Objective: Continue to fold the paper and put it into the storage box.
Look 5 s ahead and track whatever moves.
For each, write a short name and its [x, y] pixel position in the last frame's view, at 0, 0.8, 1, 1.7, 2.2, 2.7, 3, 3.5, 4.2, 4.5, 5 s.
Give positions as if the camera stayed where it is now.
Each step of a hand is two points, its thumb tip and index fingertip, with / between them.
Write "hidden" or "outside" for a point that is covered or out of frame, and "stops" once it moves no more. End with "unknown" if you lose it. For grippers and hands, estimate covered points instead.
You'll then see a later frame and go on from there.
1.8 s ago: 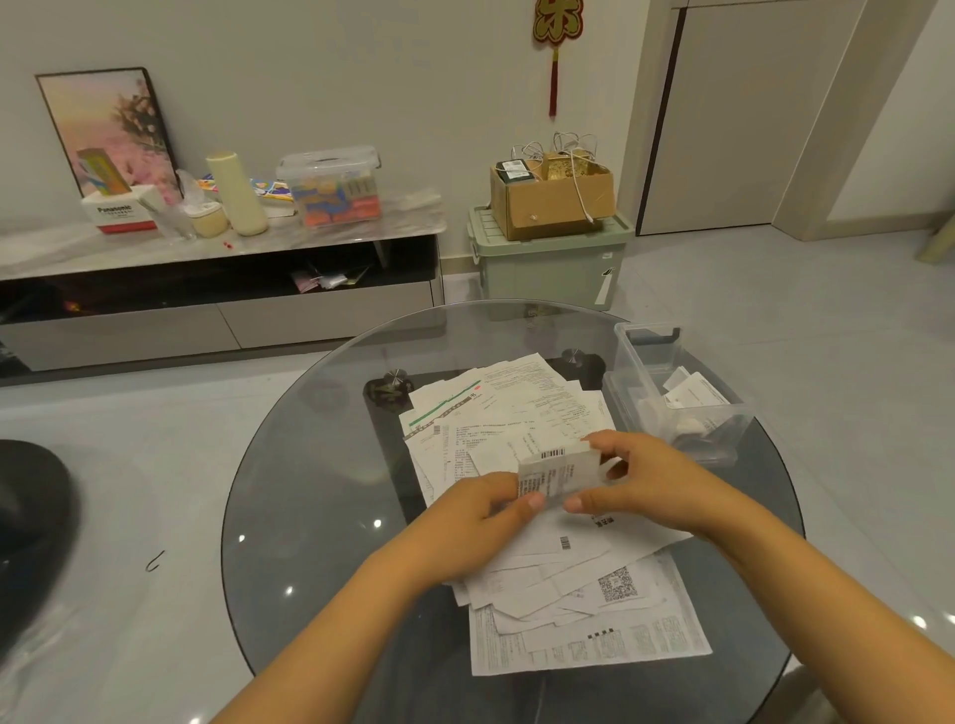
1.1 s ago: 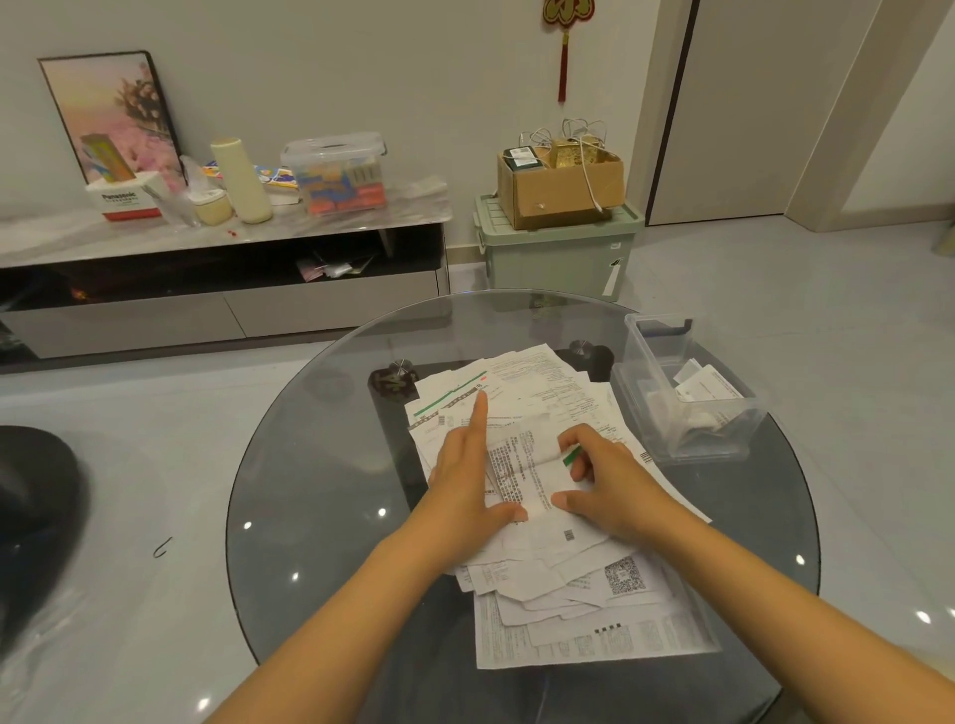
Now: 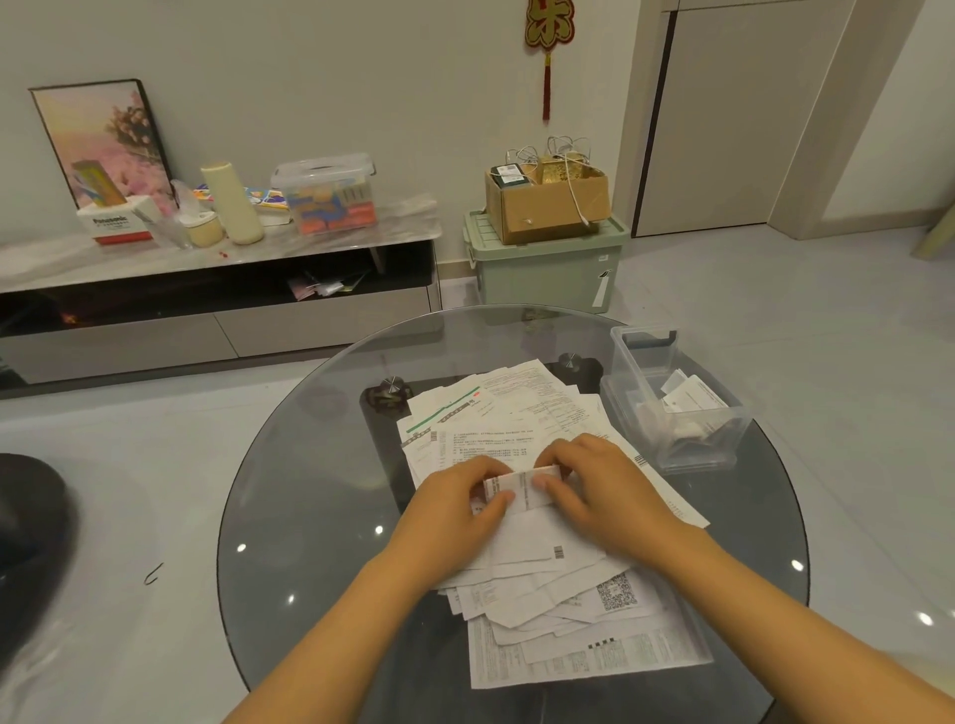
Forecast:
white leaflet with barcode: [521, 488] [517, 476] [525, 465] [611, 397] [695, 346] [736, 351] [731, 361] [727, 357] [709, 400] [718, 400] [704, 386]
left hand: [512, 486]/[514, 483] [507, 475]/[510, 457] [511, 456]/[518, 449] [590, 377]/[606, 372] [672, 336]/[673, 321] [690, 376]/[724, 387] [689, 386]/[716, 396] [675, 391]/[722, 388] [682, 381]/[701, 391] [701, 394]/[709, 391] [695, 369]/[696, 371]
right hand: [532, 472]/[531, 467] [523, 484]/[517, 468] [537, 468]/[535, 476] [611, 387]/[607, 385] [720, 342]/[706, 338] [757, 358]/[752, 358] [754, 360]/[746, 353] [757, 363]/[745, 351] [735, 387]/[723, 387] [733, 385]/[720, 389] [720, 371]/[708, 367]

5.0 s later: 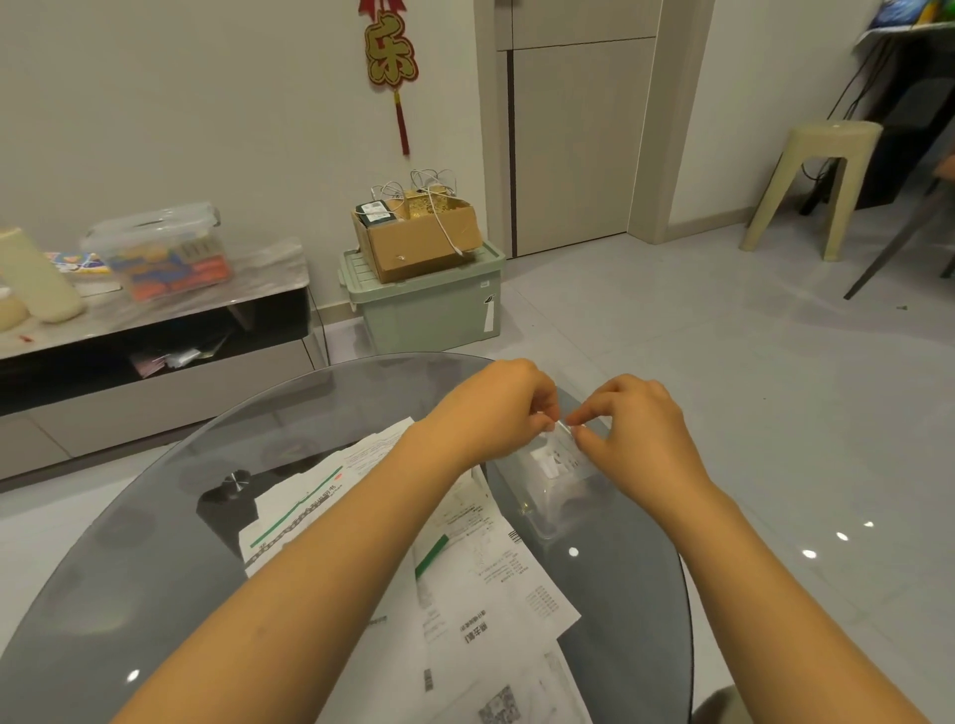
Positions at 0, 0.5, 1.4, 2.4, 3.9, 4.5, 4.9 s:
white printed leaflet: [348, 658] [348, 658] [340, 651] [340, 612] [349, 601] [355, 630] [346, 636]
left hand: [552, 416]/[554, 418] [445, 531]/[451, 523] [371, 719]/[376, 591] [355, 622]/[312, 525] [364, 595]/[348, 537] [356, 604]/[374, 574] [397, 611]/[385, 610]
right hand: [576, 414]/[566, 410] [467, 502]/[462, 487] [388, 721]/[363, 634] [375, 616]/[388, 513] [382, 585]/[364, 537] [417, 590]/[384, 587] [390, 598]/[346, 582]

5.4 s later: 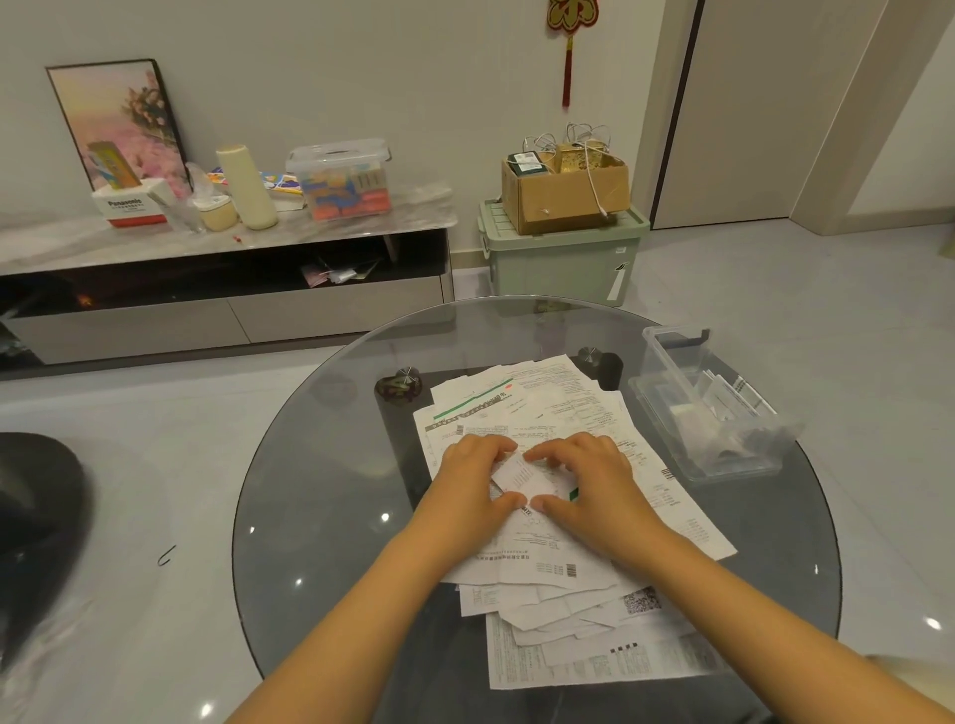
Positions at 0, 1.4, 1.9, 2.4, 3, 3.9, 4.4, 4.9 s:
white printed leaflet: [527, 478] [680, 361] [746, 366] [744, 400] [737, 385] hidden hidden hidden
white leaflet with small QR code: [518, 545] [518, 545] hidden hidden hidden [531, 516] [531, 519] [540, 511]
left hand: [527, 489]/[519, 438] [657, 355]/[670, 354] [727, 351]/[736, 356] [728, 399]/[731, 401] [727, 385]/[728, 376] [554, 507]/[556, 496] [541, 563]/[553, 494] [528, 529]/[540, 511]
right hand: [525, 490]/[517, 445] [687, 372]/[680, 369] [771, 367]/[757, 372] [772, 378]/[758, 388] [762, 375]/[746, 375] [572, 499]/[558, 476] [556, 568]/[539, 521] [585, 481]/[589, 504]

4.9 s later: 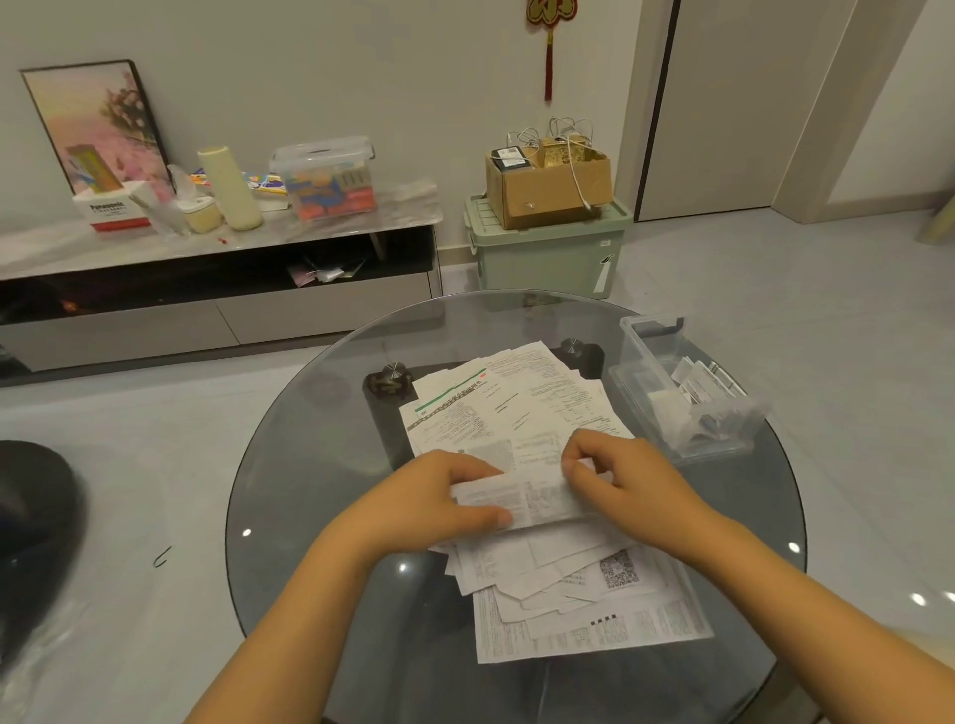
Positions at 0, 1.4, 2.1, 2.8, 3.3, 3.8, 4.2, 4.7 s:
white leaflet with small QR code: [522, 496] [529, 502] [523, 484] [532, 494] [542, 534] [545, 524] [537, 487] [537, 489]
left hand: [509, 512]/[520, 494] [529, 521]/[530, 464] [504, 480]/[509, 462] [493, 486]/[498, 460] [547, 555]/[551, 501] [561, 574]/[559, 513] [545, 498]/[541, 458] [532, 509]/[534, 456]
right hand: [562, 464]/[566, 485] [538, 515]/[521, 468] [536, 466]/[530, 449] [565, 490]/[544, 467] [566, 572]/[537, 526] [559, 525]/[559, 525] [541, 480]/[542, 452] [548, 502]/[546, 453]

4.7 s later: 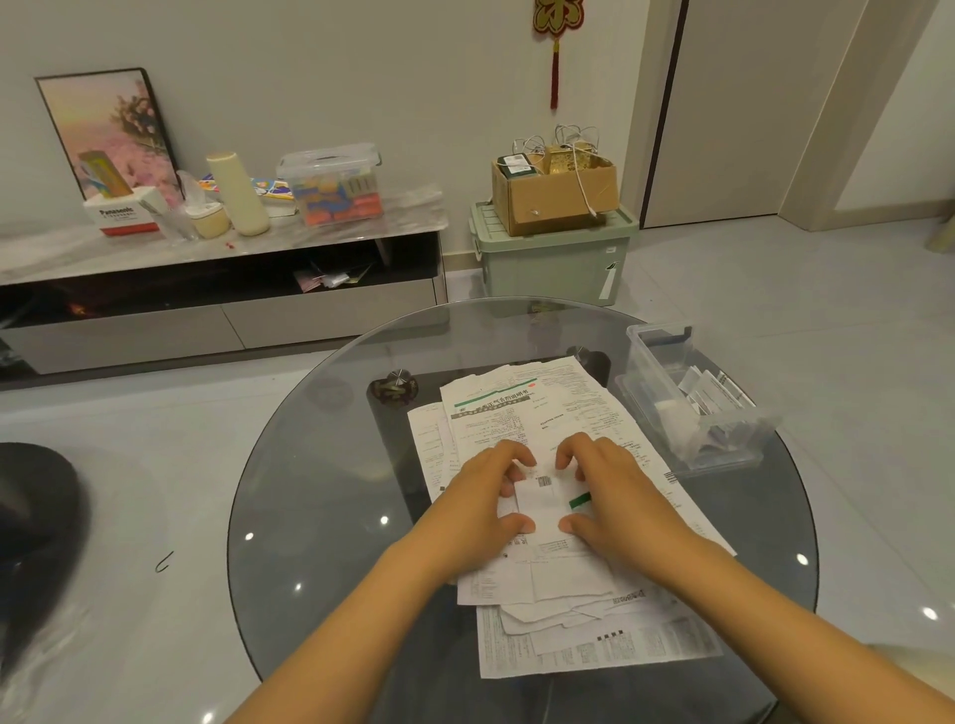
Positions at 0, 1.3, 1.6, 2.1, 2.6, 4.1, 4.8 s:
white leaflet with small QR code: [543, 500] [691, 353] [726, 362] [735, 369] [722, 381] [728, 389] hidden
left hand: [538, 519]/[540, 466] [672, 323]/[682, 323] [707, 333]/[714, 339] [714, 334]/[722, 343] [706, 355]/[715, 362] [707, 372]/[715, 372] [590, 442]/[596, 426]
right hand: [554, 513]/[553, 463] [705, 358]/[699, 356] [758, 356]/[743, 358] [761, 356]/[747, 360] [761, 359]/[744, 362] [769, 369]/[745, 370] [630, 432]/[613, 422]

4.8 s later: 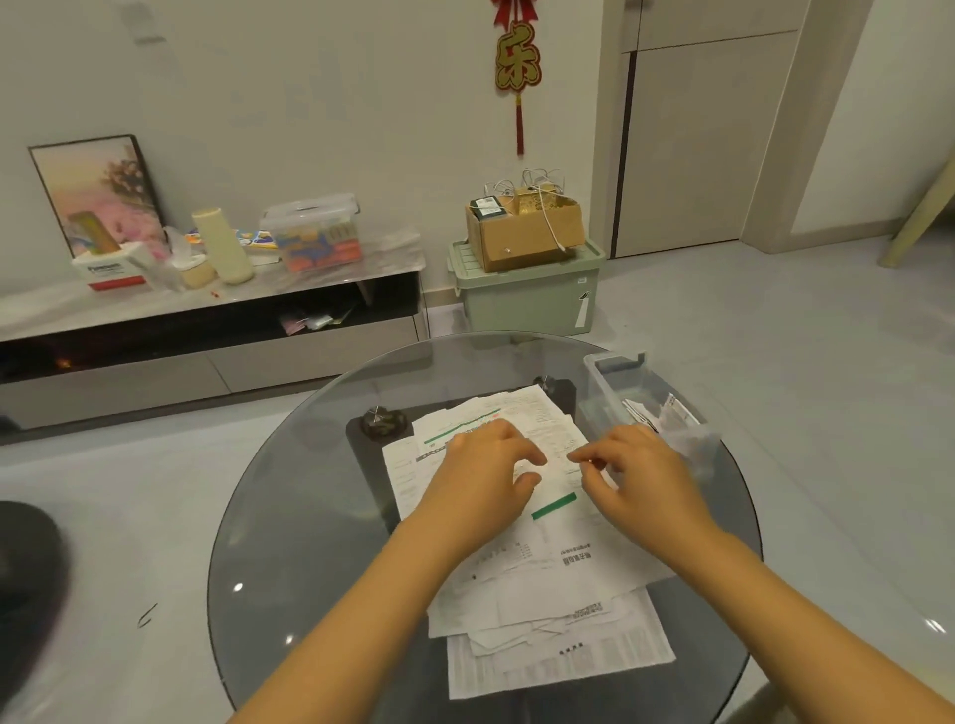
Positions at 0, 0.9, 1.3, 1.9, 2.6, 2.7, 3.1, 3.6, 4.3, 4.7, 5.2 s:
thin white paper slip: [485, 537] [474, 501] [500, 506] [501, 513] [499, 494] [498, 491] [494, 494] [505, 490] [511, 510] [515, 497] [519, 504]
left hand: [544, 464]/[551, 450] [499, 532]/[507, 501] [497, 528]/[496, 502] [493, 538]/[491, 468] [480, 493]/[482, 478] [486, 496]/[479, 465] [483, 504]/[475, 457] [473, 493]/[483, 489] [520, 536]/[515, 497] [524, 509]/[510, 514] [516, 516]/[513, 468]
right hand: [581, 454]/[567, 445] [520, 529]/[520, 532] [519, 482]/[518, 479] [521, 538]/[502, 445] [520, 487]/[515, 478] [515, 486]/[511, 459] [515, 490]/[502, 438] [537, 491]/[512, 464] [532, 524]/[521, 517] [516, 499]/[512, 490] [526, 513]/[520, 464]

